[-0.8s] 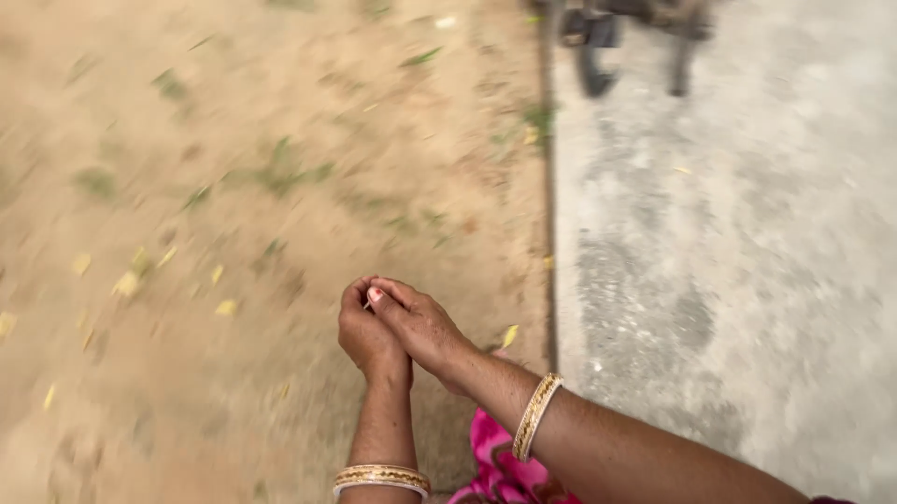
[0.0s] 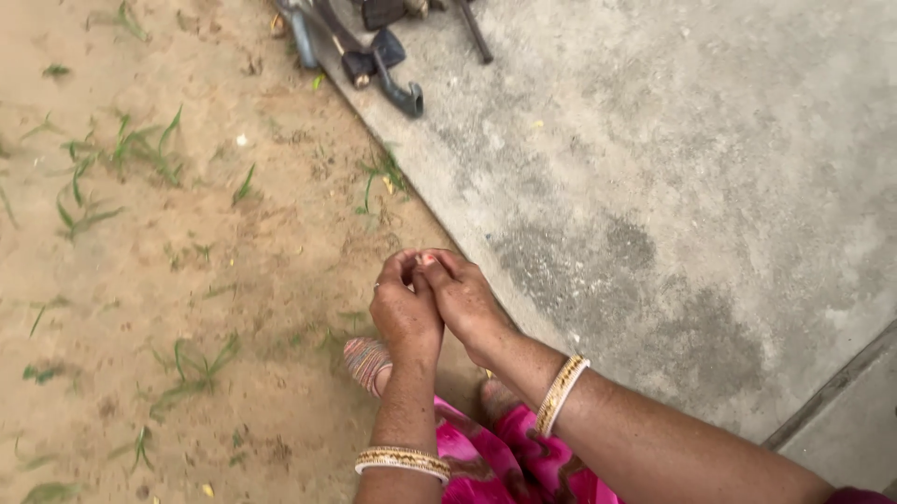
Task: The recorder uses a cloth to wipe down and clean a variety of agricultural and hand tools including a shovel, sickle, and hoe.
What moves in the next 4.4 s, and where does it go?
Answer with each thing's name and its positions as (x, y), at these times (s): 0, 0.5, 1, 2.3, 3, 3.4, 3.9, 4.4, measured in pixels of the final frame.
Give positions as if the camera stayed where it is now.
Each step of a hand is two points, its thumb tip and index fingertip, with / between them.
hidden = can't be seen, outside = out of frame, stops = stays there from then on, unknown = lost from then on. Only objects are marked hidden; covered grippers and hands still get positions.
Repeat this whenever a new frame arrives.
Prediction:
left hand: (417, 267)/(411, 256) (367, 142)/(367, 131) (378, 25)/(374, 14) outside outside outside outside outside
right hand: (427, 261)/(415, 260) (383, 141)/(371, 132) (386, 15)/(379, 16) outside outside outside outside (376, 1)/(376, 2)

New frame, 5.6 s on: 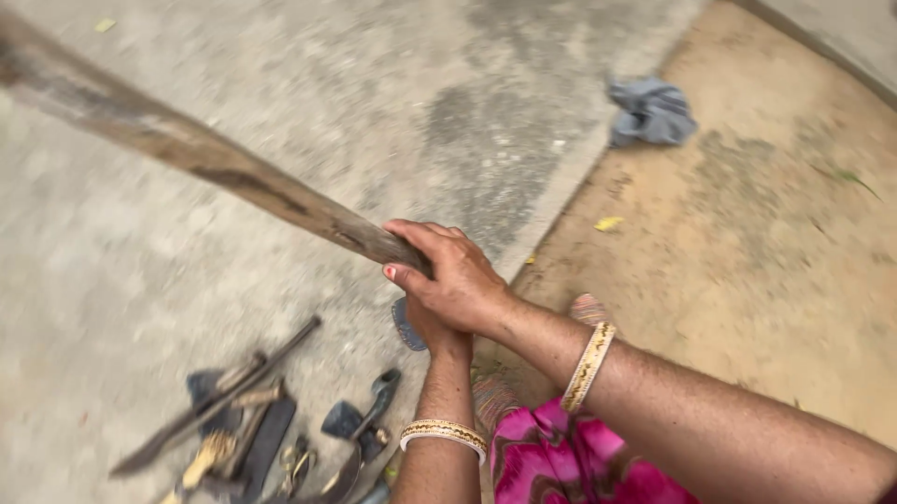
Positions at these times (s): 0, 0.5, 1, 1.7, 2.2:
hoe with long pale wooden handle: (336, 224) (542, 139) (742, 85) (882, 73) outside
left hand: (414, 263)/(431, 253) (622, 250)/(600, 253) (742, 166)/(713, 180) (848, 94)/(846, 87) outside
right hand: (389, 271)/(391, 229) (637, 231)/(668, 180) (818, 145)/(866, 117) outside outside

